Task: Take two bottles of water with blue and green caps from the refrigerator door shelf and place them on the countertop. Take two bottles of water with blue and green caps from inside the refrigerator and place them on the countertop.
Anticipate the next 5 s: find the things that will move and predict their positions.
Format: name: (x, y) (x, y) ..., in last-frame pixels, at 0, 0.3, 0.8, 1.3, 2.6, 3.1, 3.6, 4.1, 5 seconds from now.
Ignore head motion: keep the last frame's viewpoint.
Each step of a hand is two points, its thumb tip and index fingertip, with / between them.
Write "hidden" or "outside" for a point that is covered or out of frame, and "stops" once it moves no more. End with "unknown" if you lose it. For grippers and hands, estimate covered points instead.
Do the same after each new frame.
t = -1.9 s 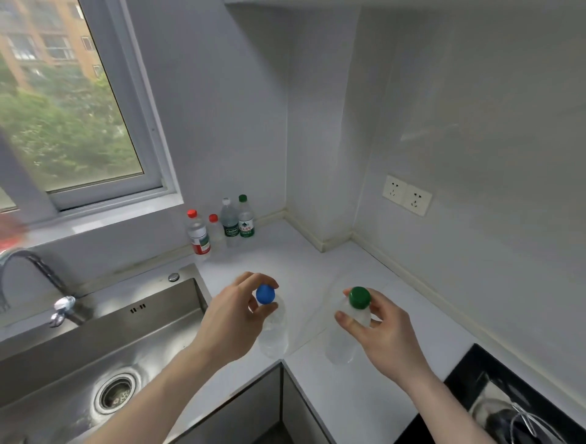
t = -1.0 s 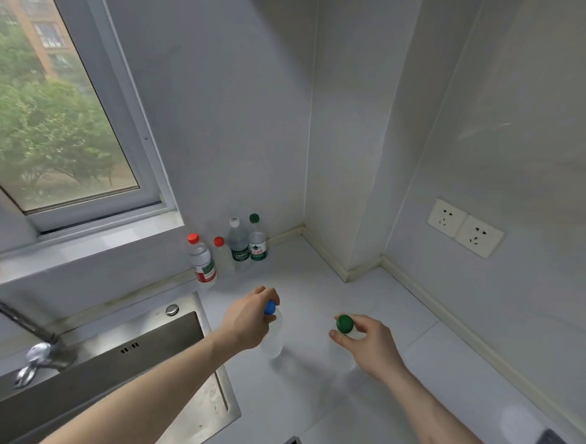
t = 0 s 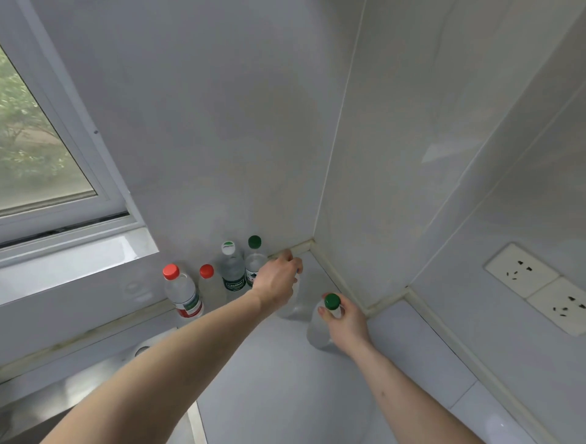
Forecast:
unlabeled clear bottle with blue cap: (290, 296) hidden hidden hidden (269, 253) (269, 253) hidden hidden hidden
unlabeled clear bottle with green cap: (323, 325) (320, 310) (311, 274) (297, 250) (289, 246) (289, 246) hidden hidden hidden
left hand: (287, 276)/(297, 268) (284, 252)/(290, 246) (277, 240)/(283, 231) (277, 236)/(281, 227) (240, 316)/(246, 291) (333, 407)/(351, 383) outside unknown
right hand: (319, 308)/(321, 297) (317, 293)/(319, 283) (308, 258)/(310, 251) (294, 235)/(295, 228) (295, 321)/(293, 283) outside/(414, 426) unknown

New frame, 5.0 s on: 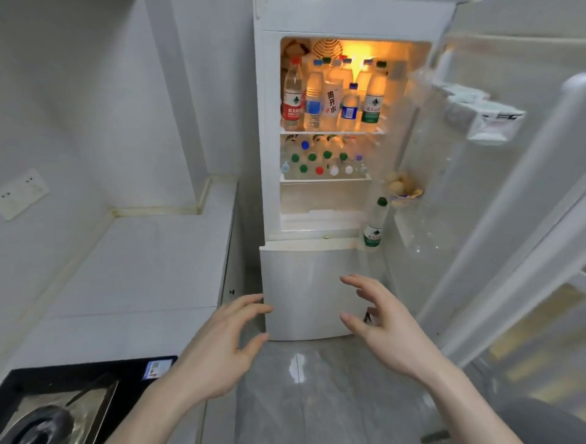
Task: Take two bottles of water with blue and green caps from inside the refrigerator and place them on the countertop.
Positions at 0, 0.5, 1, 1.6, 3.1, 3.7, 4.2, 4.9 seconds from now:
bottle with blue cap and blue label: (313, 98) (313, 98) (313, 98) (313, 98) (323, 96) (325, 97) (327, 154) (310, 233)
bottle with green cap and green-white label: (375, 223) (375, 223) (375, 223) (375, 223) (381, 216) (379, 219) (378, 201) (353, 218)
left hand: (267, 331)/(275, 306) (330, 247)/(336, 230) (350, 210)/(355, 199) (342, 190)/(351, 183) (332, 86)/(324, 55) (333, 91)/(331, 64) (332, 145)/(335, 117) (322, 217)/(315, 204)
right hand: (343, 314)/(341, 278) (376, 241)/(377, 213) (374, 216)/(386, 192) (375, 223)/(392, 211) (375, 206)/(376, 202) (374, 212)/(376, 207) (374, 193)/(378, 187) (354, 208)/(357, 200)

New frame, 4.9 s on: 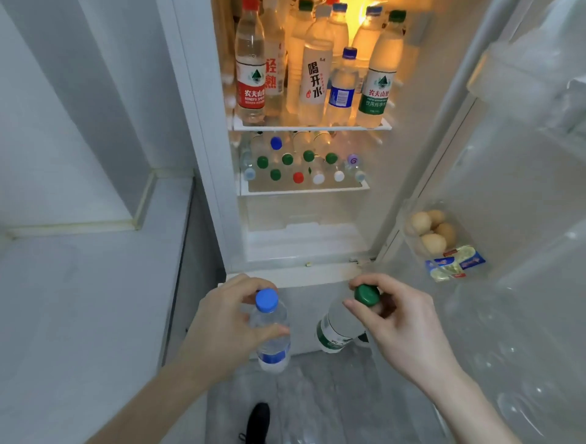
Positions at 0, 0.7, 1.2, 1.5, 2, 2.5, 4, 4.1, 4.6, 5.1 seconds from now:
bottle with blue cap and blue label: (271, 333) outside outside hidden hidden hidden hidden hidden hidden hidden
bottle with green cap and green-white label: (344, 322) outside outside hidden hidden hidden hidden hidden hidden hidden
left hand: (288, 332)/(276, 299) outside unknown
right hand: (345, 306)/(351, 295) outside outside unknown

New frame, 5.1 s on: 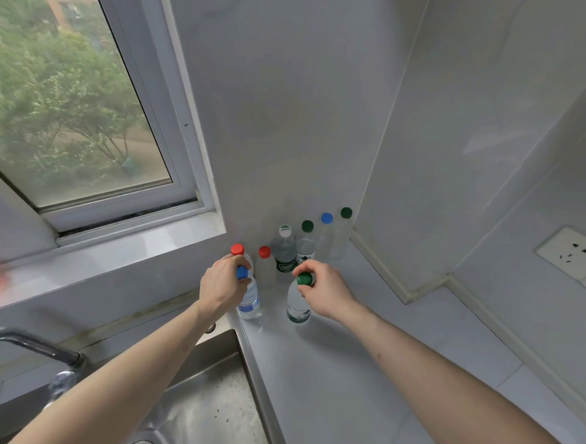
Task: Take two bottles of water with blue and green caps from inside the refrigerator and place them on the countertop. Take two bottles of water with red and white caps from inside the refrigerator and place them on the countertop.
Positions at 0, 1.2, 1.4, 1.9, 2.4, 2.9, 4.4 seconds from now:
bottle with green cap and green-white label: (299, 299) (270, 285) (267, 286) (267, 286) (267, 286) hidden hidden
left hand: (245, 278)/(249, 269) (238, 284)/(245, 266) (242, 295)/(251, 275) (331, 368)/(345, 348) outside unknown
right hand: (301, 286)/(294, 274) (283, 282)/(273, 252) (294, 296)/(289, 262) (402, 411)/(401, 367) outside unknown

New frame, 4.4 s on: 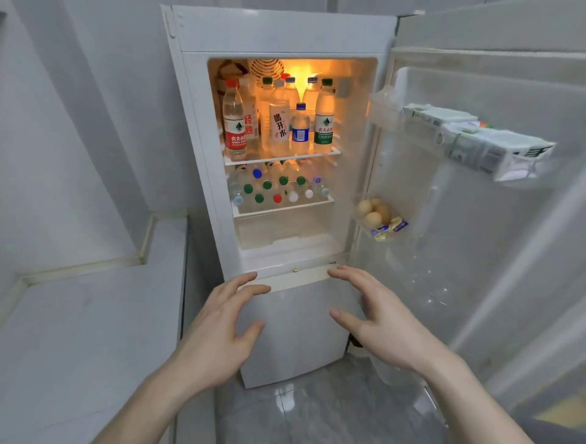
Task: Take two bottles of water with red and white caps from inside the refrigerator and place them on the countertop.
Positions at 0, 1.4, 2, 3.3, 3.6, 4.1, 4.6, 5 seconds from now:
bottle with red cap and red-white label: (234, 121) (234, 121) (237, 112) (248, 128) (247, 136) (234, 209) (192, 258) (121, 352)
bottle with white cap and white label: (280, 120) (280, 120) (280, 117) (283, 125) (283, 134) (277, 197) (231, 225) (174, 282)
left hand: (262, 316)/(270, 286) (265, 142)/(267, 123) (254, 93)/(228, 75) (256, 114)/(243, 96) (257, 121)/(244, 99) (238, 190)/(232, 165) (196, 233)/(182, 216) (132, 320)/(100, 304)
right hand: (333, 307)/(329, 269) (293, 144)/(296, 122) (277, 103)/(289, 80) (274, 123)/(284, 101) (274, 127)/(284, 106) (267, 191)/(269, 163) (218, 219)/(215, 194) (166, 279)/(147, 260)

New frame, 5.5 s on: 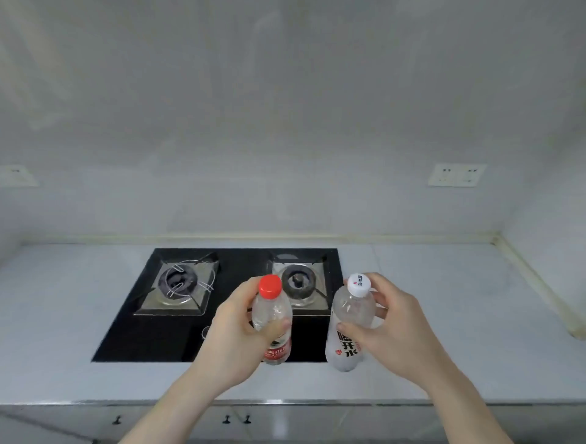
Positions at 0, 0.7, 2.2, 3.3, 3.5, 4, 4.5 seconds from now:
bottle with red cap and red-white label: (273, 322) outside outside outside outside outside outside
bottle with white cap and white label: (350, 323) (38, 350) outside outside outside outside outside
left hand: (281, 321)/(277, 289) outside outside outside outside outside outside
right hand: (342, 328)/(345, 295) (31, 359)/(25, 317) outside outside outside outside outside

